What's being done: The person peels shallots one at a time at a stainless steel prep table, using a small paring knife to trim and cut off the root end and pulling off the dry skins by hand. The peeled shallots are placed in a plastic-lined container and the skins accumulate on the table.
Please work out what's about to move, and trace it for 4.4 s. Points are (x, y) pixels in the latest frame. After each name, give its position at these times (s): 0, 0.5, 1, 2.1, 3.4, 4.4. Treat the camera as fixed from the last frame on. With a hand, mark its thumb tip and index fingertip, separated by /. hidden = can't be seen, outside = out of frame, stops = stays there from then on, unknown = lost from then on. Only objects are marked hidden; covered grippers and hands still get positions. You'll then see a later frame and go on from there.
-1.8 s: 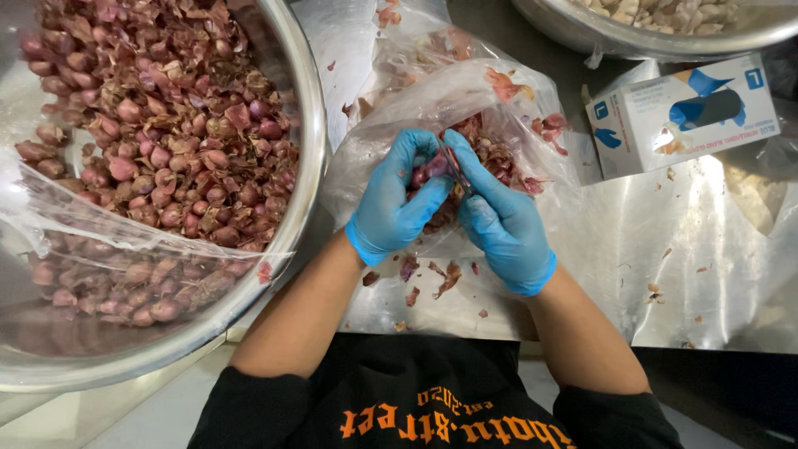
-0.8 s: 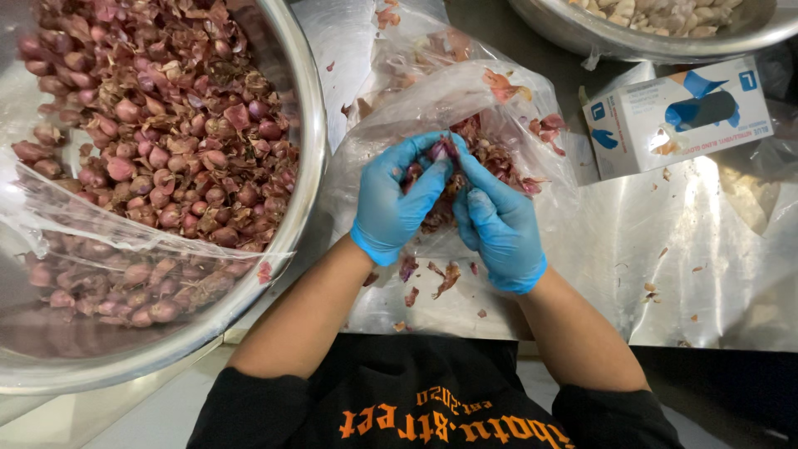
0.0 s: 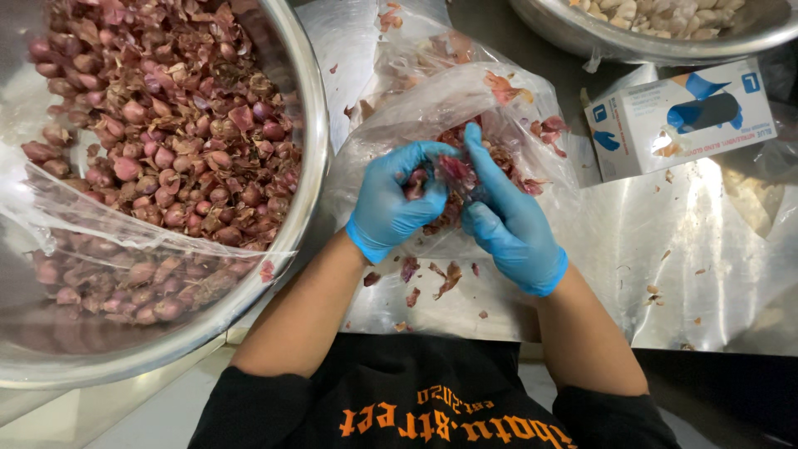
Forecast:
small paring knife: (459, 185) (457, 182) (470, 202) (469, 169) (452, 177) (472, 188)
purple shallot: (451, 171) (458, 170) (450, 181) (445, 151) (439, 181) (448, 171)
left hand: (441, 184)/(454, 161) (454, 190)/(456, 160) (458, 208)/(448, 173) (445, 171)/(443, 148) (449, 185)/(448, 171) (450, 186)/(449, 165)
right hand: (468, 215)/(476, 139) (473, 208)/(470, 140) (478, 220)/(457, 159) (479, 192)/(464, 152) (471, 210)/(465, 169) (475, 202)/(471, 142)

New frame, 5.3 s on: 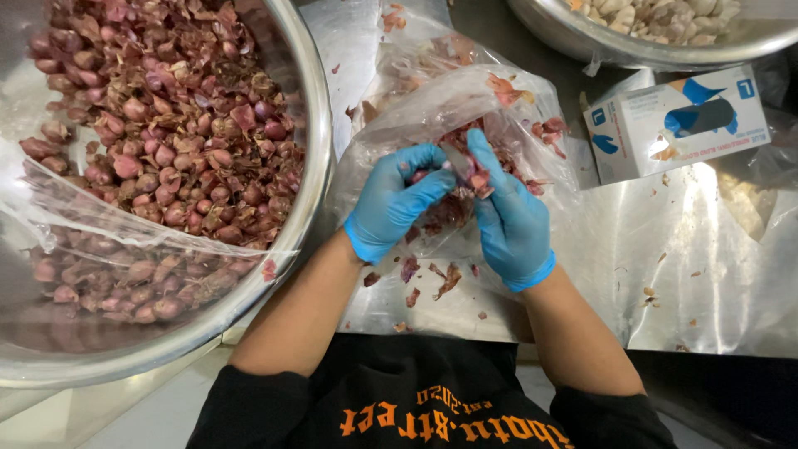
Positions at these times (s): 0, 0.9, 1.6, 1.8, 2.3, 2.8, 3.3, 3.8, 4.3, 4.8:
small paring knife: (463, 168) (468, 173) (443, 180) (441, 174) (463, 190) (440, 189) (439, 186) (462, 180) (456, 183) (501, 155)
purple shallot: (449, 172) (455, 165) (446, 179) (448, 181) (451, 185) (446, 175) (446, 175) (457, 187) stops
left hand: (455, 178)/(458, 176) (446, 173)/(457, 141) (453, 195)/(455, 182) (452, 200)/(452, 185) (451, 200)/(450, 189) (461, 198)/(434, 172) (458, 197)/(434, 169) (458, 199)/(457, 173) (459, 202)/(459, 181) (465, 190)/(464, 189)
right hand: (478, 193)/(477, 148) (469, 196)/(467, 148) (466, 209)/(464, 154) (461, 200)/(458, 157) (478, 204)/(492, 136) (466, 205)/(456, 151) (468, 205)/(453, 152) (475, 202)/(470, 168) (475, 206)/(467, 158) (509, 178)/(489, 147)

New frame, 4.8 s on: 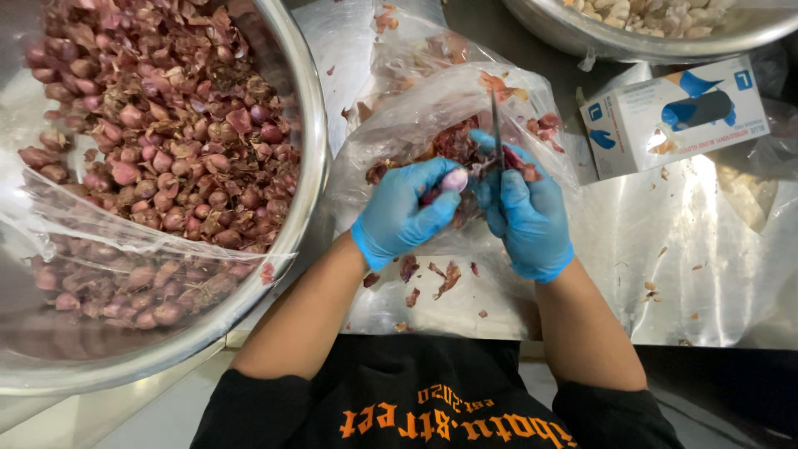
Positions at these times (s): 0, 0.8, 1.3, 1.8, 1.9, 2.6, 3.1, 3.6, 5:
small paring knife: (499, 152) (460, 163) (453, 203) (456, 218) (456, 223) (451, 232) (459, 220) hidden (455, 176)
purple shallot: (454, 181) (451, 164) (448, 186) (451, 201) (452, 211) (453, 216) (448, 205) (444, 192) hidden
left hand: (463, 187)/(461, 187) (448, 165)/(461, 178) (445, 205)/(465, 198) (452, 207)/(463, 219) (460, 228)/(453, 242) (458, 226)/(443, 246) (453, 240)/(452, 242) (443, 181)/(443, 221) (460, 185)/(465, 172)
right hand: (507, 174)/(486, 144) (471, 193)/(465, 142) (472, 214)/(455, 162) (475, 228)/(454, 174) (475, 235)/(447, 190) (473, 239)/(452, 199) (464, 229)/(451, 203) (479, 204)/(491, 129) (470, 206)/(464, 144)

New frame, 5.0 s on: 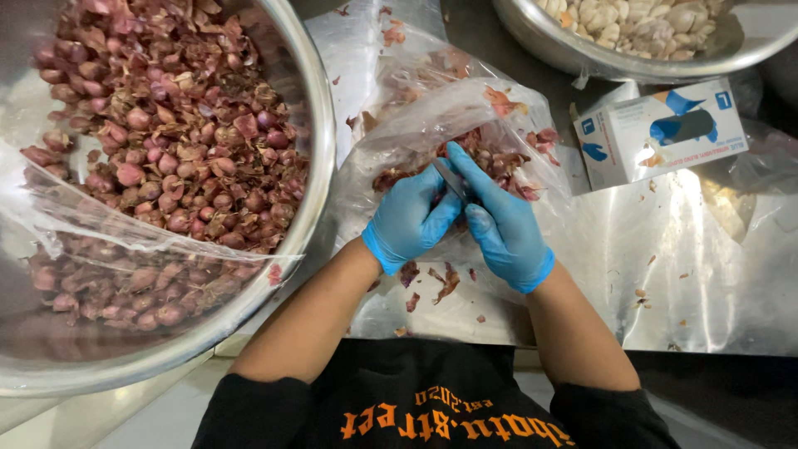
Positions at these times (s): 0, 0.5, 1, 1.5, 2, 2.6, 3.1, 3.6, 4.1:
small paring knife: (455, 185) (454, 215) (454, 221) (451, 228) (436, 212) (501, 198) (475, 163) (504, 154) (540, 142)
reddish shallot: hidden hidden hidden hidden hidden hidden hidden (409, 161) (423, 175)
left hand: (458, 194)/(463, 181) (453, 235)/(460, 232) (448, 237)/(471, 224) (446, 242)/(471, 223) (447, 235)/(462, 218) (458, 209)/(453, 202) (471, 168)/(483, 188) (405, 128)/(441, 139) (412, 137)/(437, 161)
right hand: (470, 213)/(464, 154) (479, 232)/(454, 184) (483, 238)/(457, 205) (476, 239)/(456, 212) (461, 228)/(457, 206) (494, 211)/(499, 148) (490, 186)/(493, 163) outside (524, 171)/(492, 129)

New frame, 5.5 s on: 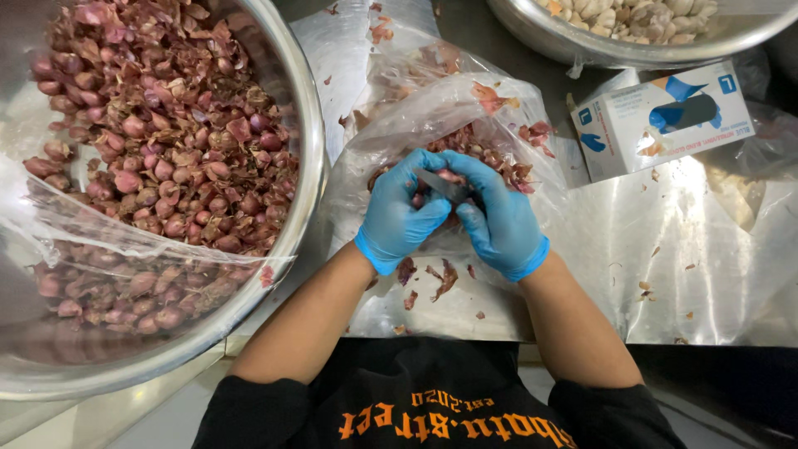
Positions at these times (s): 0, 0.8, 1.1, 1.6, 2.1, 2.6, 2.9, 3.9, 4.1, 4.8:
small paring knife: (449, 190) (477, 169) (478, 176) (464, 188) (451, 182) (457, 192) (458, 195) (448, 204) (444, 199) (470, 162)
reddish shallot: (449, 180) (455, 167) (457, 171) (453, 161) (455, 175) (458, 180) (462, 185) (449, 192) (449, 189) (446, 180)
reddish shallot: (419, 200) (420, 183) (426, 187) (417, 181) hidden hidden hidden hidden hidden (417, 196)
left hand: (444, 196)/(449, 172) (444, 177)/(439, 164) (456, 193)/(449, 163) (445, 180)/(442, 167) (455, 184)/(453, 184) (462, 191)/(467, 193) (461, 199)/(468, 193) (457, 212)/(458, 185) (454, 208)/(456, 189) (437, 182)/(448, 164)
right hand: (463, 202)/(460, 157) (484, 192)/(471, 177) (490, 188)/(471, 183) (477, 194)/(480, 138) (463, 201)/(467, 141) (466, 209)/(463, 153) (467, 208)/(464, 157) (465, 214)/(453, 162) (464, 210)/(450, 165) (477, 183)/(459, 143)

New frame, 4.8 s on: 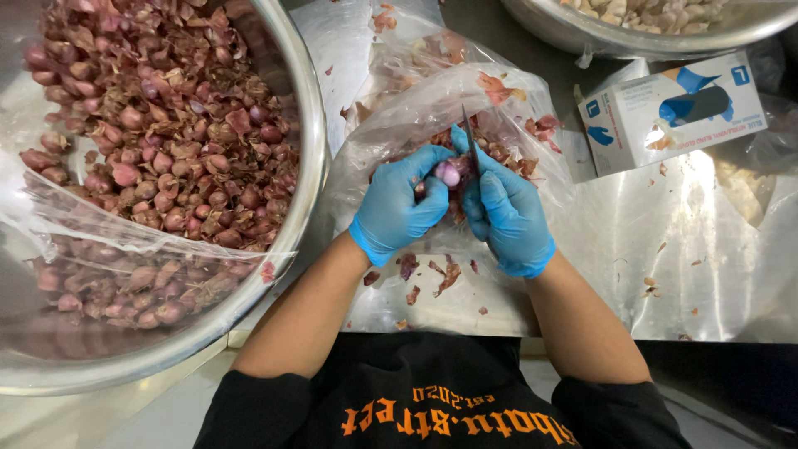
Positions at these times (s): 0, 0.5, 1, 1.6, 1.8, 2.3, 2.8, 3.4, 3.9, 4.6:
small paring knife: (474, 156) (455, 168) (467, 169) (492, 158) (471, 186) (452, 178) (495, 166) (516, 175) (535, 170) (451, 207)
reddish shallot: (449, 173) (440, 154) (442, 158) (450, 161) (455, 163) (447, 180) (473, 179) (458, 176) (459, 180) (446, 181)
left hand: (440, 176)/(452, 157) (436, 163)/(439, 153) (443, 167)/(456, 156) (452, 172)/(469, 158) (454, 184)/(471, 162) (450, 195)/(459, 197) (438, 184)/(453, 159) (454, 188)/(475, 185) (441, 171)/(456, 193) (437, 169)/(455, 192)
right hand: (482, 177)/(463, 135) (463, 194)/(456, 149) (480, 184)/(455, 151) (496, 172)/(479, 130) (475, 203)/(477, 131) (469, 205)/(456, 151) (463, 187)/(460, 154) (477, 188)/(471, 165) (494, 177)/(500, 144) (465, 213)/(465, 148)

